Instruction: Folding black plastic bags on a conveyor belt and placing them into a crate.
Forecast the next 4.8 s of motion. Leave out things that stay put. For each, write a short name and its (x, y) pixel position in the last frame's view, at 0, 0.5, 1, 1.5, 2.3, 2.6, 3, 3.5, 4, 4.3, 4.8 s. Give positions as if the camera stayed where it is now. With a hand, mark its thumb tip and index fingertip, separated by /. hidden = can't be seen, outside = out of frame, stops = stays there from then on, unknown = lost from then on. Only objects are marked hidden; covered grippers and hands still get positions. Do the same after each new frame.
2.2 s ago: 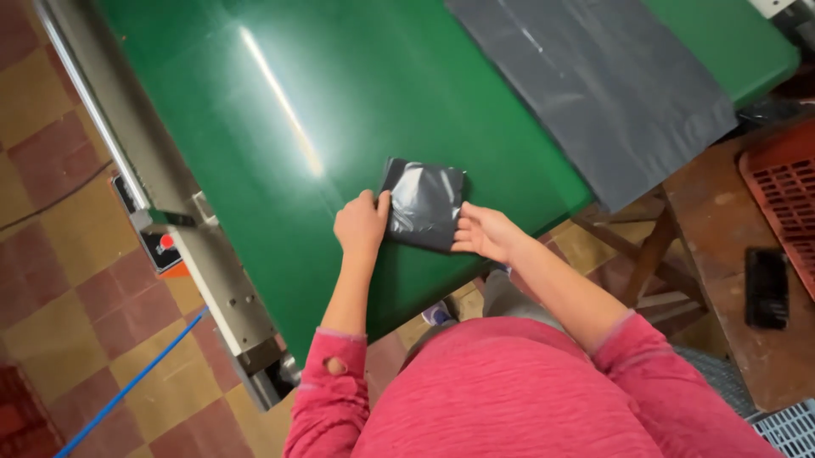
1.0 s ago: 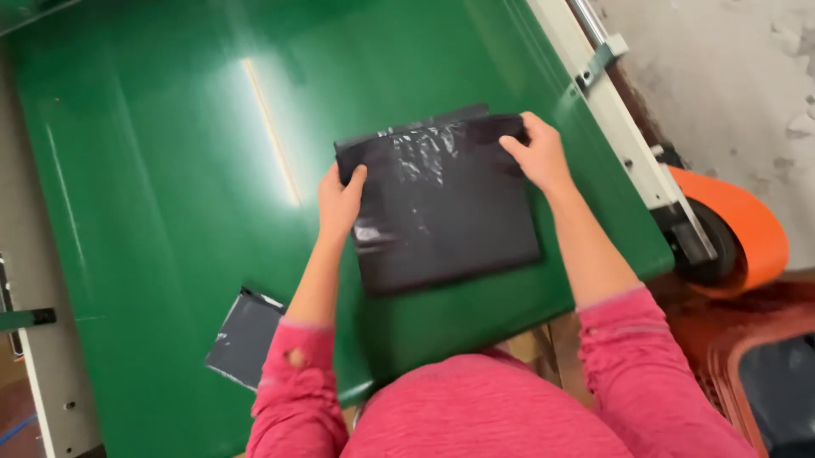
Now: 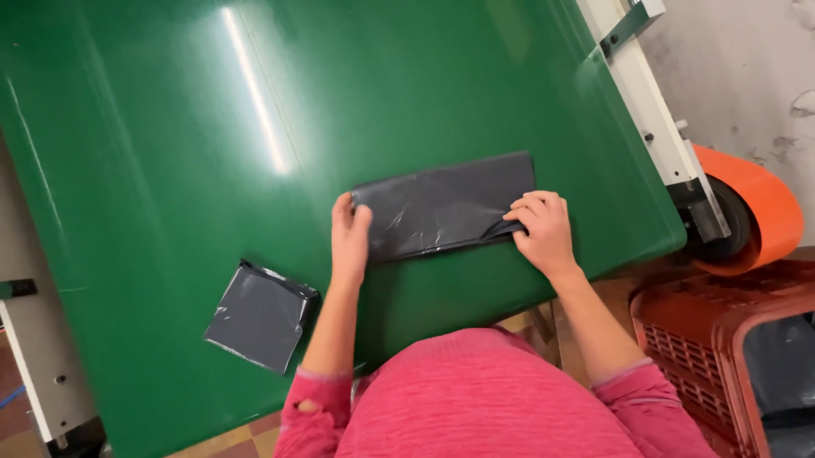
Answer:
black plastic bag: (442, 207) (457, 251) (467, 244) (383, 311) (298, 328) (300, 423) outside outside outside outside outside
left hand: (355, 206)/(355, 195) (437, 309)/(424, 301) (444, 229)/(416, 224) (334, 362)/(309, 355) (275, 322)/(249, 306) (289, 424)/(285, 406) outside outside outside outside outside
right hand: (521, 227)/(511, 218) (442, 324)/(432, 312) (488, 262)/(474, 249) (396, 315)/(402, 286) (295, 362)/(309, 330) (324, 456)/(342, 435) outside outside outside outside outside

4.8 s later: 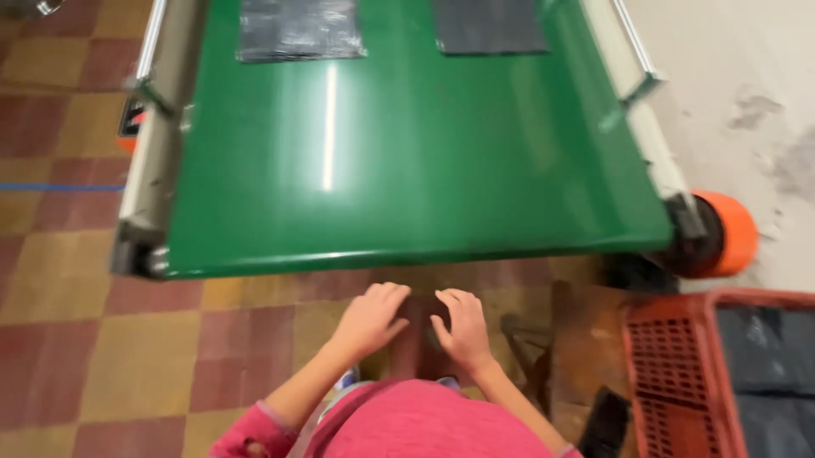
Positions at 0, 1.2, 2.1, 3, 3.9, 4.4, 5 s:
black plastic bag: (301, 28) (297, 204) (332, 190) (327, 223) (345, 217) stops
black plastic bag: (490, 25) (490, 25) (490, 25) (490, 25) (490, 25) (542, 189) (527, 173)
left hand: (405, 328)/(409, 294) (242, 264)/(241, 250) (295, 174)/(315, 188) (296, 284)/(301, 279) (407, 266)/(415, 241) (517, 304)/(527, 292) (475, 126)/(464, 136)
right hand: (434, 317)/(440, 293) (377, 248)/(374, 238) (369, 160)/(367, 148) (313, 285)/(301, 264) (459, 330)/(456, 322) (585, 344)/(584, 329) (576, 139)/(587, 128)

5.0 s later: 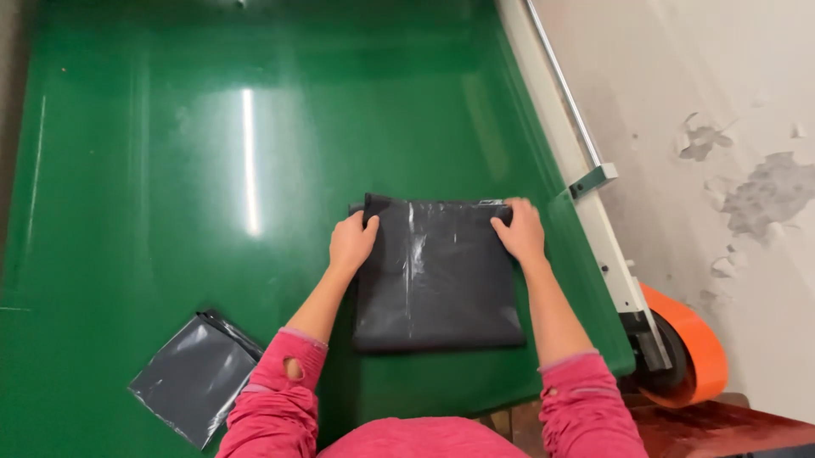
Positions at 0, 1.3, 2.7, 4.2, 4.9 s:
black plastic bag: (437, 274) (442, 315) (279, 320) outside outside
left hand: (375, 216)/(365, 224) (372, 347)/(376, 331) (250, 315)/(223, 302) outside outside
right hand: (491, 221)/(503, 206) (480, 353)/(480, 337) (308, 339)/(323, 313) outside outside

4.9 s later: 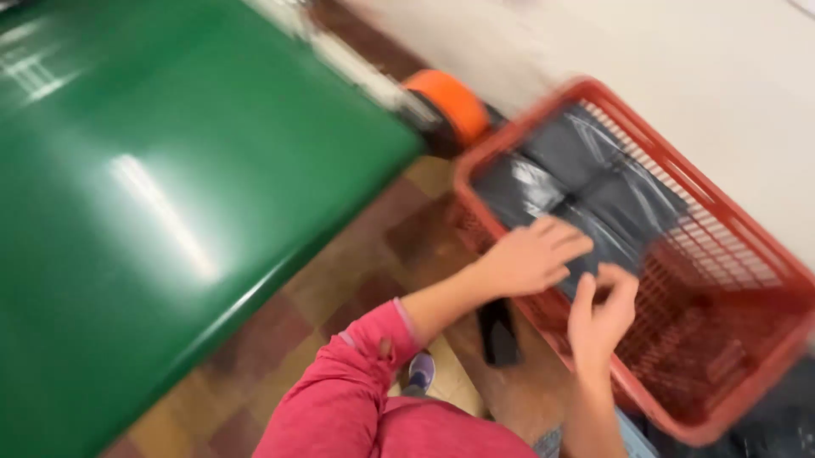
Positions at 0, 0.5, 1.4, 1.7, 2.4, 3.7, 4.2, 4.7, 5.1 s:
black plastic bag: hidden outside outside outside (3, 372) (108, 351) (111, 379) (183, 371) (148, 375)
left hand: (564, 277)/(587, 244) (219, 399)/(212, 387) (106, 444)/(34, 423) outside outside (14, 396)/(72, 367) outside (112, 385)/(122, 390) (116, 367)/(79, 362)
right hand: (587, 275)/(603, 269) (250, 380)/(237, 353) (149, 397)/(108, 364) (161, 391)/(124, 391) (101, 316)/(88, 307) (160, 333)/(147, 334) outside/(58, 448) (193, 377)/(183, 380) (296, 376)/(295, 385)

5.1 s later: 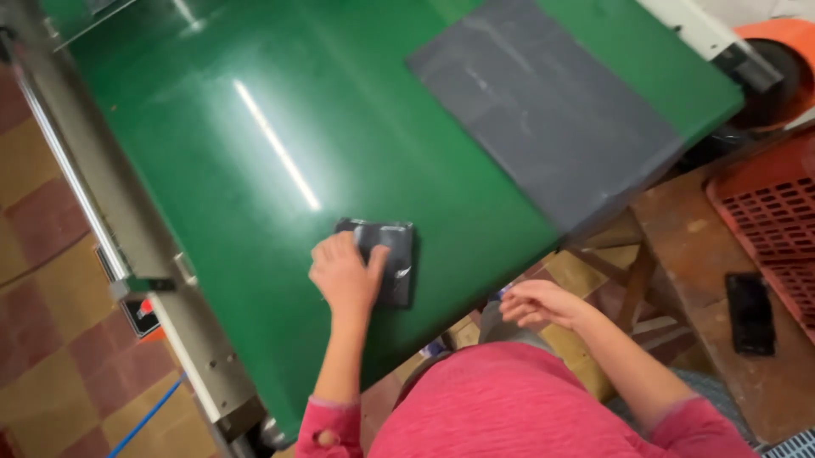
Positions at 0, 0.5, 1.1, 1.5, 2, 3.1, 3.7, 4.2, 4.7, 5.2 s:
black plastic bag: (382, 262) (369, 244) (369, 244) (369, 244) (369, 244) (369, 244) (369, 244) hidden hidden hidden
black plastic bag: (545, 114) (570, 65) (535, 51) (532, 29) (553, 20) (593, 114) (539, 164) (392, 222) (443, 250) outside
left hand: (386, 247)/(354, 236) (581, 202)/(596, 187) (452, 66)/(445, 78) (471, 47)/(446, 34) (444, 84)/(473, 86) (553, 122)/(531, 123) (518, 178)/(503, 175) (384, 201)/(365, 202) (404, 226)/(390, 216) (771, 259)/(802, 238)
right hand: (517, 289)/(508, 298) (636, 228)/(610, 205) (564, 20)/(561, 12) (525, 19)/outside (610, 63)/(602, 53) (604, 147)/(594, 140) (545, 177)/(545, 147) (421, 223)/(424, 200) (442, 239)/(469, 186) outside

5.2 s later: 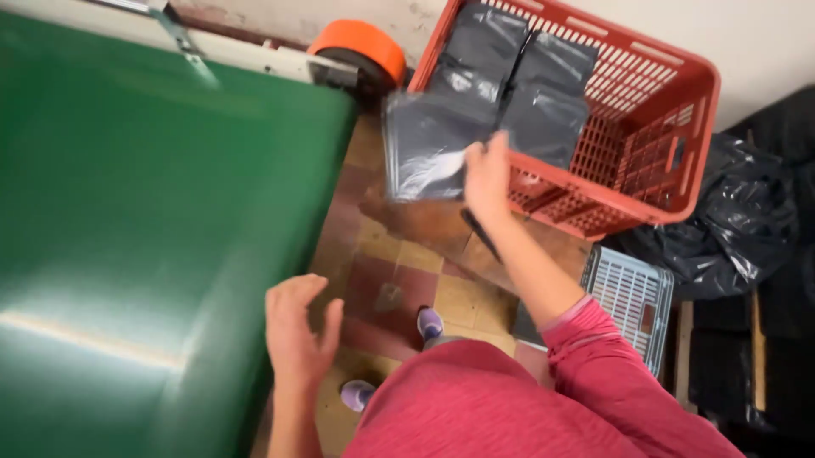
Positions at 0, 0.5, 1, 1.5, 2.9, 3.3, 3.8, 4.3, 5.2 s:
black plastic bag: (437, 146) (467, 87) (418, 128) hidden hidden hidden hidden hidden hidden
black plastic bag: hidden hidden outside outside outside outside outside (232, 411) (190, 385)
black plastic bag: hidden hidden (113, 284) (113, 284) (113, 284) (113, 284) (113, 284) (113, 284) (165, 176)
left hand: (333, 299)/(315, 281) (375, 297)/(365, 285) (326, 407)/(306, 400) outside outside outside outside (196, 415)/(233, 421) (318, 252)/(317, 225)
right hand: (474, 146)/(482, 143) (489, 93)/(504, 86) (319, 357)/(285, 326) outside/(207, 443) (161, 371)/(148, 360) (175, 397)/(154, 403) (248, 421)/(209, 429) (293, 398)/(292, 400) (377, 215)/(362, 210)

